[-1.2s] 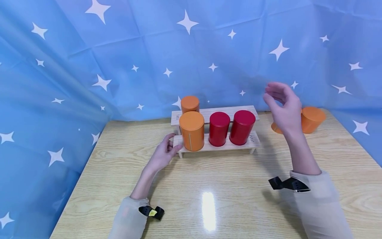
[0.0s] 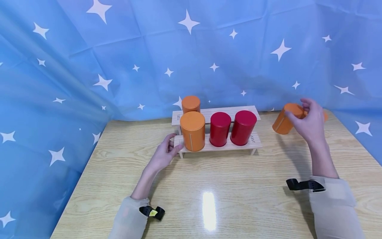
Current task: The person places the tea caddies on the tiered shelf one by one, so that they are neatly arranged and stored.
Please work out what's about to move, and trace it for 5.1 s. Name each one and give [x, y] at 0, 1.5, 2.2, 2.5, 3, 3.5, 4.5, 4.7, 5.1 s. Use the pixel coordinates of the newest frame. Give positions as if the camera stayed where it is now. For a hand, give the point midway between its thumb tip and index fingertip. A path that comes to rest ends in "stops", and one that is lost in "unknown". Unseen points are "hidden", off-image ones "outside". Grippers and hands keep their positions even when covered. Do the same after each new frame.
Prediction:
tall orange tea caddy: [287, 119] [290, 115] [291, 103] [293, 98] [288, 91] [256, 87] [222, 95] [218, 98] [218, 100]
right hand: [300, 105] [299, 109] [299, 97] [300, 93] [293, 84] [262, 80] [226, 88] [224, 91] [222, 95]

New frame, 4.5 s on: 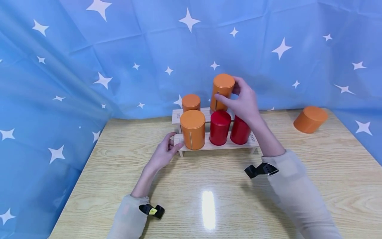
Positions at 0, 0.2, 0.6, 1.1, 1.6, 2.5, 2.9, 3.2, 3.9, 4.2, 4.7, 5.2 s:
right hand: [227, 87] [224, 90] [222, 94] [223, 95] [223, 90] [257, 84] [270, 88] [282, 92] [308, 100] [318, 102] [327, 107] [323, 113]

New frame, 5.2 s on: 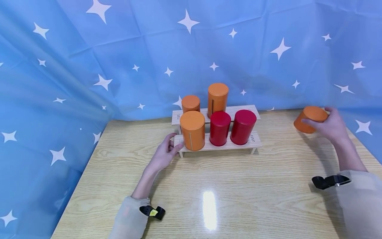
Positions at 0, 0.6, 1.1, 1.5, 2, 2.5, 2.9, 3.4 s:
wide orange tea caddy: [310, 119] [311, 120] [306, 113] [296, 105] [280, 99] [262, 97] [249, 98] hidden
right hand: [322, 113] [322, 115] [317, 108] [306, 101] [291, 94] [272, 92] [260, 93] unknown

